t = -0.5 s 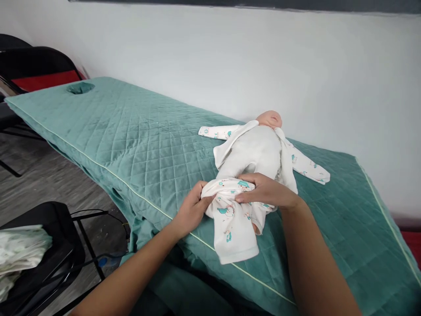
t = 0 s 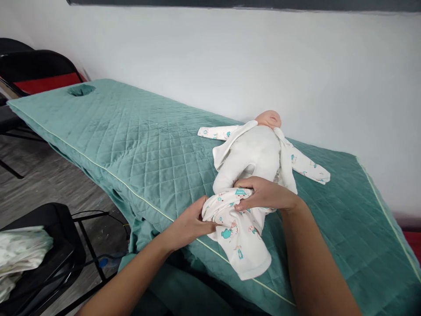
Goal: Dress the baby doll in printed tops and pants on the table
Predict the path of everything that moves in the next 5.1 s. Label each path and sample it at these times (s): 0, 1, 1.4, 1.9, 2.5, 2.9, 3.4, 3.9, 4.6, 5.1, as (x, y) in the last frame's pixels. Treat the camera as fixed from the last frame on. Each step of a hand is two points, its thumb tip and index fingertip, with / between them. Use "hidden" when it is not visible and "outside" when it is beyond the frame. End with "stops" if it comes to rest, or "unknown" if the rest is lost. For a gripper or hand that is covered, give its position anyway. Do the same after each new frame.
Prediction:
white printed baby pants: (238, 225) (234, 195) (234, 191) (234, 192) (237, 193) (235, 193) (235, 192) (234, 192) (237, 194) (237, 197)
white printed baby top: (235, 138) (235, 138) (235, 138) (235, 138) (235, 138) (235, 138) (237, 137) (225, 140) (259, 150) (262, 152)
left hand: (222, 226)/(218, 212) (217, 166)/(219, 164) (220, 159)/(224, 156) (214, 176)/(206, 188) (216, 172)/(210, 180) (212, 158)/(209, 165) (227, 147)/(227, 146) (201, 141)/(200, 134) (237, 159)/(235, 160) (233, 165)/(230, 168)
right hand: (234, 208)/(238, 201) (235, 180)/(231, 178) (237, 173)/(239, 175) (232, 178)/(229, 175) (235, 181)/(230, 177) (238, 177)/(232, 173) (237, 177)/(233, 175) (236, 177)/(240, 182) (296, 154)/(299, 155) (307, 160)/(309, 166)

